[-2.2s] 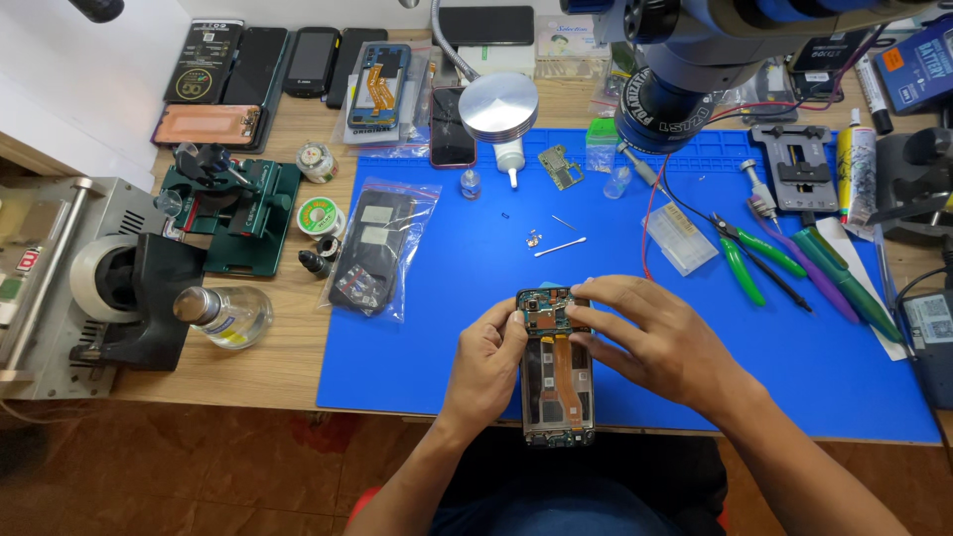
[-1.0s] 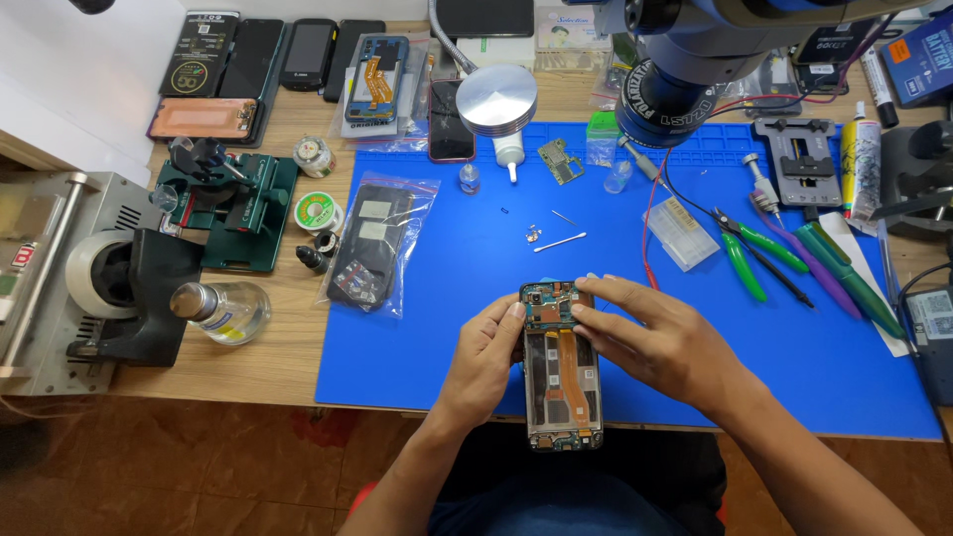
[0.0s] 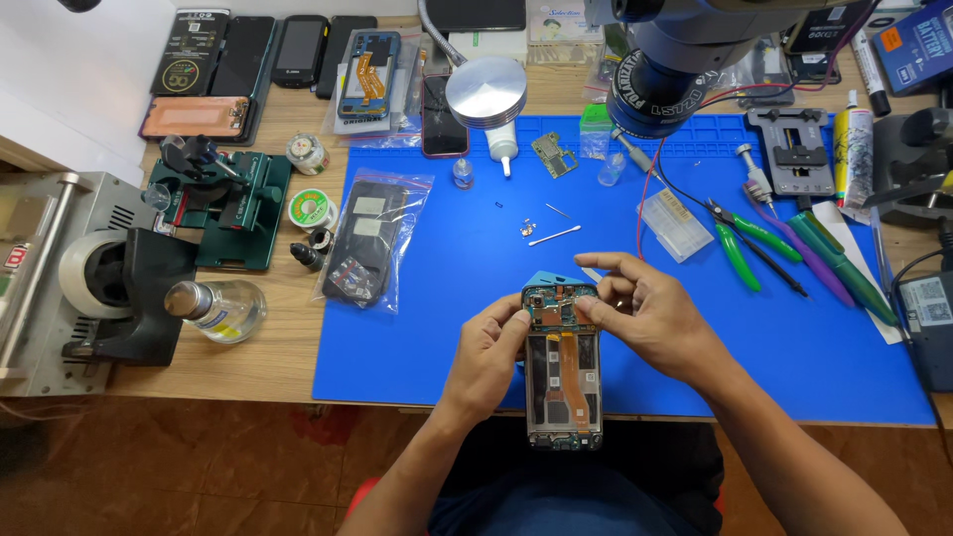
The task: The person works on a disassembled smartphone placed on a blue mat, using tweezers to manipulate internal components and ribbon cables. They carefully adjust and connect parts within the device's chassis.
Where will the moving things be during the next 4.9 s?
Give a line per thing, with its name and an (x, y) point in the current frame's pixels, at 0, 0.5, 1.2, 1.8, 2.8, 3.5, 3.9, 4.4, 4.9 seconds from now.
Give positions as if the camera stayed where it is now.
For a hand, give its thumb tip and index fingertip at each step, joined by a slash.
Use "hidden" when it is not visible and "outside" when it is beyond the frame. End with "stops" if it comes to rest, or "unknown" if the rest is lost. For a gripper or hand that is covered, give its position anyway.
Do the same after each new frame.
disassembled smartphone chassis: (563, 368) (562, 355) (547, 361) (540, 345) (542, 351) (539, 348) (540, 347) (529, 318) (568, 309)
left hand: (525, 311)/(552, 292) (551, 335)/(557, 279) (537, 311)/(529, 311) (521, 302)/(510, 309) (525, 307)/(519, 318) (526, 312)/(523, 320) (525, 305)/(520, 316) (490, 291)/(486, 299) (529, 309)/(529, 292)
right hand: (582, 300)/(575, 260) (588, 294)/(586, 244) (584, 289)/(569, 263) (531, 348)/(560, 256) (547, 325)/(549, 261) (544, 326)/(551, 247) (536, 327)/(542, 248) (561, 317)/(562, 254) (592, 301)/(581, 240)

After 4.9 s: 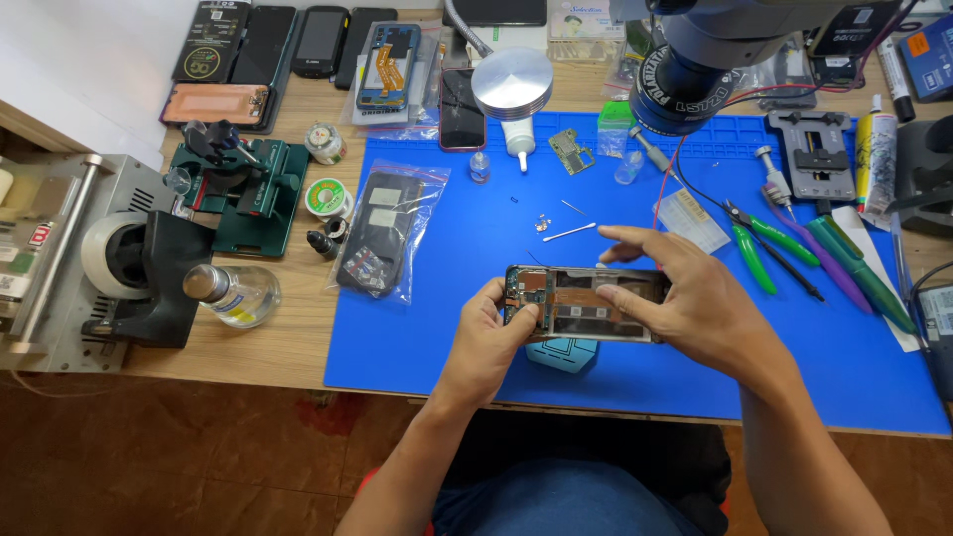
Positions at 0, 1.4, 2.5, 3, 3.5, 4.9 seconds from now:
disassembled smartphone chassis: (584, 304) (546, 246) (541, 244) (567, 325) (530, 335) (536, 340)
left hand: (544, 303)/(544, 285) (519, 285)/(509, 283) (512, 288)/(506, 284) (531, 310)/(538, 296) (520, 290)/(506, 257) (531, 294)/(531, 278)
right hand: (608, 296)/(599, 234) (531, 275)/(544, 267) (530, 275)/(540, 271) (577, 302)/(565, 259) (575, 312)/(558, 294) (570, 316)/(561, 314)

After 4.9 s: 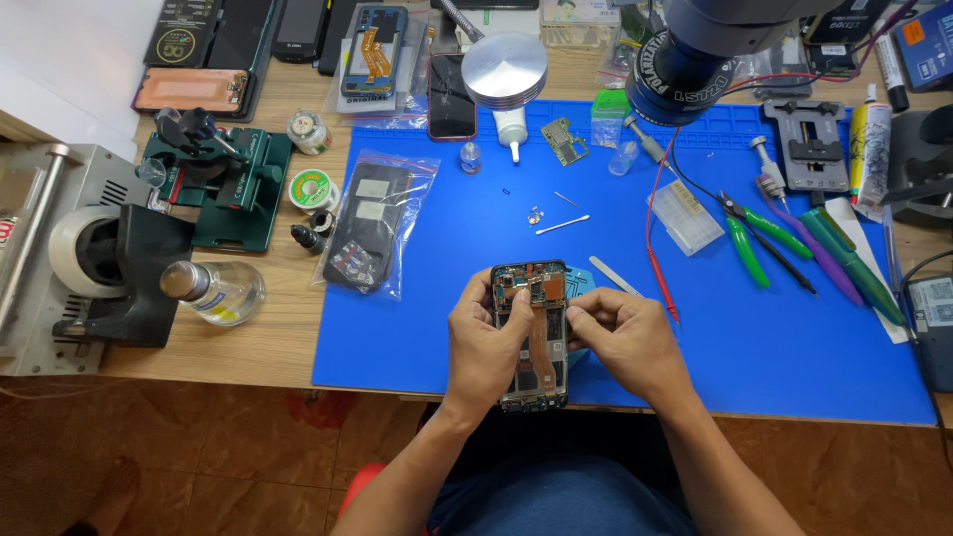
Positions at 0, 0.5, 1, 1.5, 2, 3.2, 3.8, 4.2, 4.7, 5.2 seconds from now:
disassembled smartphone chassis: (530, 337) (537, 341) (536, 330) (530, 319) (540, 319) (524, 305) (527, 303) (530, 303) stops
left hand: (525, 290)/(525, 274) (533, 294)/(533, 277) (546, 277)/(544, 254) (549, 279)/(539, 250) (544, 271)/(542, 244) (570, 332)/(573, 303) (564, 331)/(579, 300) (570, 323)/(583, 282) (578, 325)/(580, 278) (587, 328)/(569, 281)
right hand: (565, 312)/(556, 310) (576, 312)/(567, 303) (582, 299)/(574, 286) (592, 308)/(588, 290) (596, 300)/(590, 294) (583, 286)/(586, 286) (582, 291)/(583, 288) (590, 294)/(592, 292) (599, 289)/(592, 278) (627, 300)/(616, 282)

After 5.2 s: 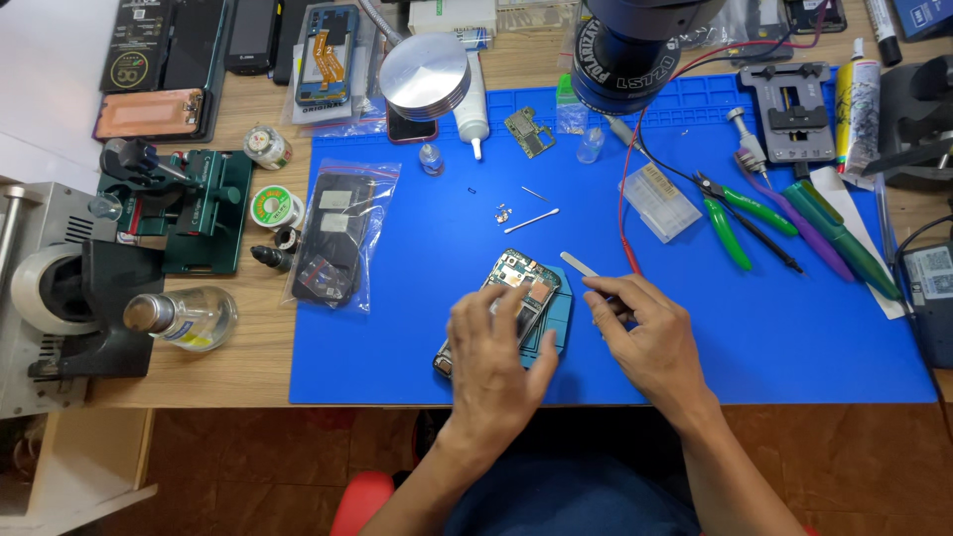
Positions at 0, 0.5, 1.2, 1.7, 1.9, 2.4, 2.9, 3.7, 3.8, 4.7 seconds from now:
disassembled smartphone chassis: (496, 314) (507, 306) (577, 373) (574, 371) (571, 368) (560, 352) (563, 358) (519, 328) (503, 318) (556, 287)
left hand: (550, 332)/(526, 286) (534, 339)/(444, 266) (555, 316)/(561, 310) (556, 318)/(560, 316) (552, 317)/(558, 313) (551, 290)/(558, 291) (560, 298)/(570, 296) (523, 268)/(525, 268) (503, 256)/(504, 256) (553, 229)/(557, 229)
right hand: (591, 299)/(580, 281) (555, 318)/(548, 289) (560, 346)/(536, 336) (566, 343)/(546, 336) (567, 347)/(547, 339) (565, 324)/(547, 324) (583, 295)/(573, 284) (573, 262)/(569, 260) (614, 259)/(616, 275) (577, 225)/(570, 212)

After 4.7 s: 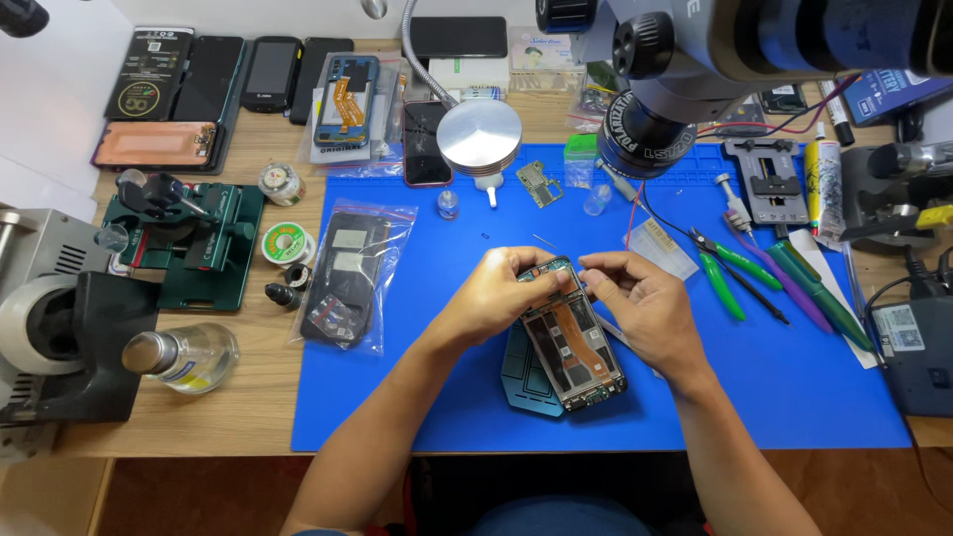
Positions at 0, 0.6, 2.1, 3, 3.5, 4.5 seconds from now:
disassembled smartphone chassis: (569, 333) (549, 331) (557, 326) (560, 329) (556, 327) (552, 326)
metal tweezers: (615, 331) (621, 297) (637, 258) (636, 252) (624, 300) (609, 308)
left hand: (568, 278)/(567, 277) (549, 271)/(550, 271) (550, 265)/(556, 261) (543, 261)/(555, 266) stops
right hand: (590, 275)/(582, 262) (624, 319)/(635, 311) (604, 260)/(617, 253) (599, 258)/(614, 247) (584, 285)/(591, 276) (572, 288)/(576, 281)

